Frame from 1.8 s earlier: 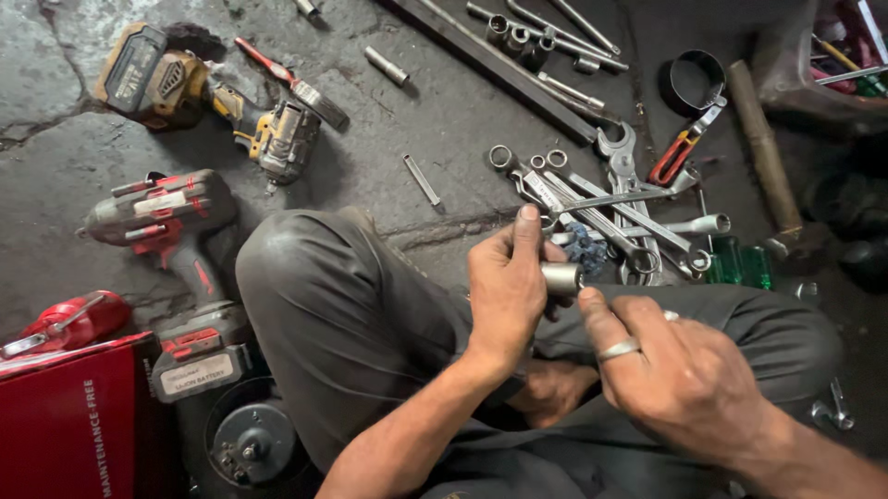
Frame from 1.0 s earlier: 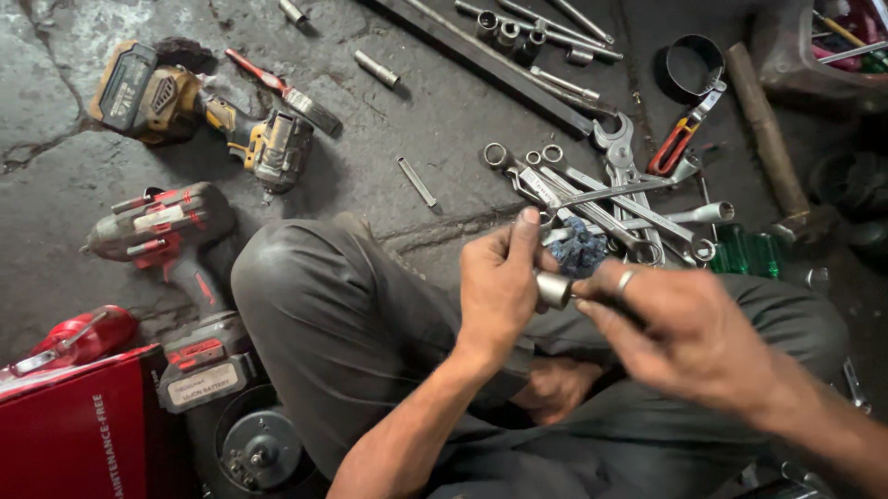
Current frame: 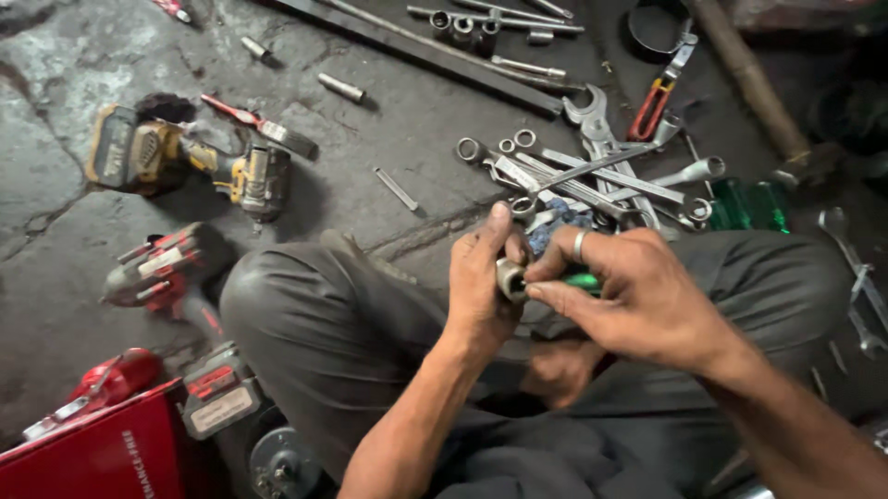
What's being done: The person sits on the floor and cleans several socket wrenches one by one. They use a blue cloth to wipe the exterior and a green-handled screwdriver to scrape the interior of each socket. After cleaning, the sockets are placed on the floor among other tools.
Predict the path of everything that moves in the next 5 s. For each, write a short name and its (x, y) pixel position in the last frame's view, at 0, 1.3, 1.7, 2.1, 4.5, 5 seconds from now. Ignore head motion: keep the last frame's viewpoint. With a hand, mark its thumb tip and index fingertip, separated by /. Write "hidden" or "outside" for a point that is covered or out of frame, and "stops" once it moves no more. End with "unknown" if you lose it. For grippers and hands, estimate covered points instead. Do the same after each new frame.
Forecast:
silver deep socket: (511, 279) (512, 261) (511, 258) (506, 255) hidden (430, 286)
green-handled screwdriver: (572, 283) (543, 284) (540, 284) (527, 271) hidden hidden
left hand: (496, 205)/(512, 251) (488, 201)/(513, 245) (484, 199)/(507, 244) (475, 195)/(500, 238) unknown
right hand: (543, 294)/(540, 274) (528, 331)/(534, 284) (549, 299)/(526, 278) (549, 295)/(529, 274) (546, 276)/(509, 222) (590, 336)/(592, 312)

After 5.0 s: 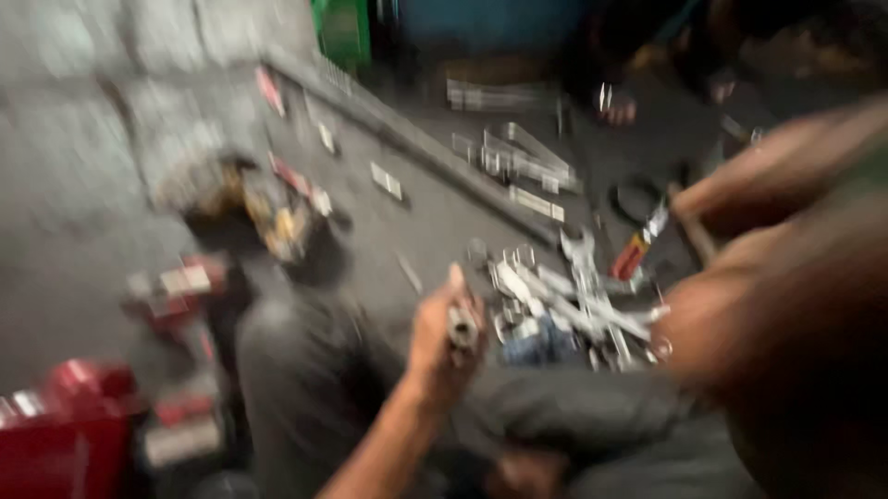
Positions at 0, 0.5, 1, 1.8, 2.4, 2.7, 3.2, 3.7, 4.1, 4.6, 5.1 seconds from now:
silver deep socket: (461, 330) (481, 301) (499, 302) (518, 307) (517, 306) (522, 306) (524, 304) (525, 309) (538, 312) (622, 282) (638, 288)
green-handled screwdriver: hidden (557, 327) (561, 321) (549, 323) (540, 328) (528, 317) (544, 329) (563, 283) (585, 299) (665, 269) (686, 287)
left hand: (455, 274)/(465, 311) (466, 231)/(482, 277) (480, 235)/(499, 287) (501, 245)/(516, 286) (506, 246)/(520, 284) (510, 248)/(525, 288) (504, 244)/(526, 283) (500, 252)/(524, 289) (503, 261)/(545, 292) (479, 252)/(553, 251) (506, 219)/(478, 190)
right hand: (630, 332)/(640, 303) (534, 331)/(536, 314) (526, 314)/(534, 306) (521, 316)/(521, 304) (524, 324)/(533, 307) (533, 336)/(526, 320) (534, 329)/(533, 313) (532, 342)/(544, 286) (536, 329)/(550, 284) (650, 284)/(647, 269) (647, 282)/(655, 265)

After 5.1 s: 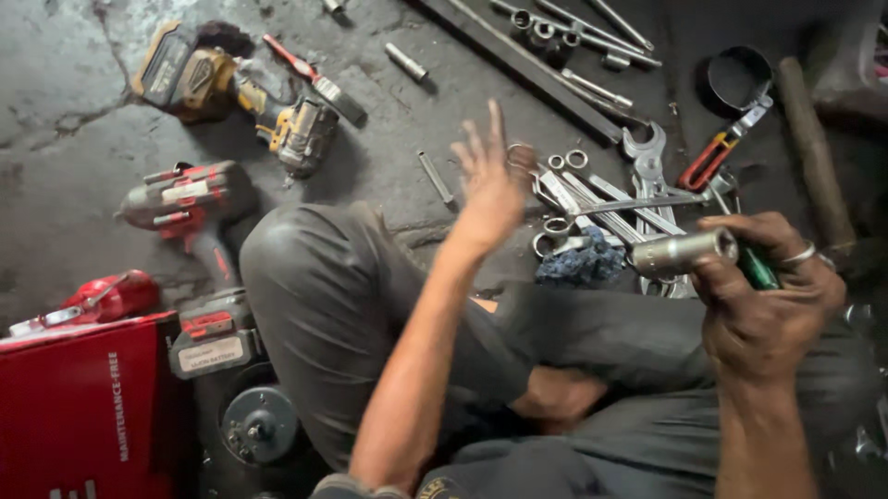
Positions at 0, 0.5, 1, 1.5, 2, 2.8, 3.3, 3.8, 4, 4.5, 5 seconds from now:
silver deep socket: (683, 251) (682, 266) (575, 333) (550, 286) (533, 283) (532, 300) (535, 300) (529, 304) stops
green-handled screwdriver: (749, 256) (744, 272) (634, 306) (690, 326) (611, 343) (569, 349) (574, 343) (566, 342) (567, 337) (556, 335) (568, 340)
left hand: (520, 148)/(487, 104) (437, 281)/(430, 213) (517, 354)/(504, 272) (530, 241)/(579, 256) (519, 246)/(535, 255) (520, 262)/(535, 278) (519, 266)/(545, 287) (521, 266)/(537, 282) (515, 266)/(534, 280) (514, 268)/(545, 293) (514, 269)/(573, 300)
right hand: (697, 246)/(711, 222) (688, 276)/(703, 252) (608, 314)/(592, 282) (676, 318)/(650, 302) (596, 332)/(591, 318) (554, 332)/(559, 314) (556, 328)/(566, 312) (546, 327)/(559, 310) (547, 320)/(555, 316) (540, 323)/(553, 313) (550, 335)/(562, 322)

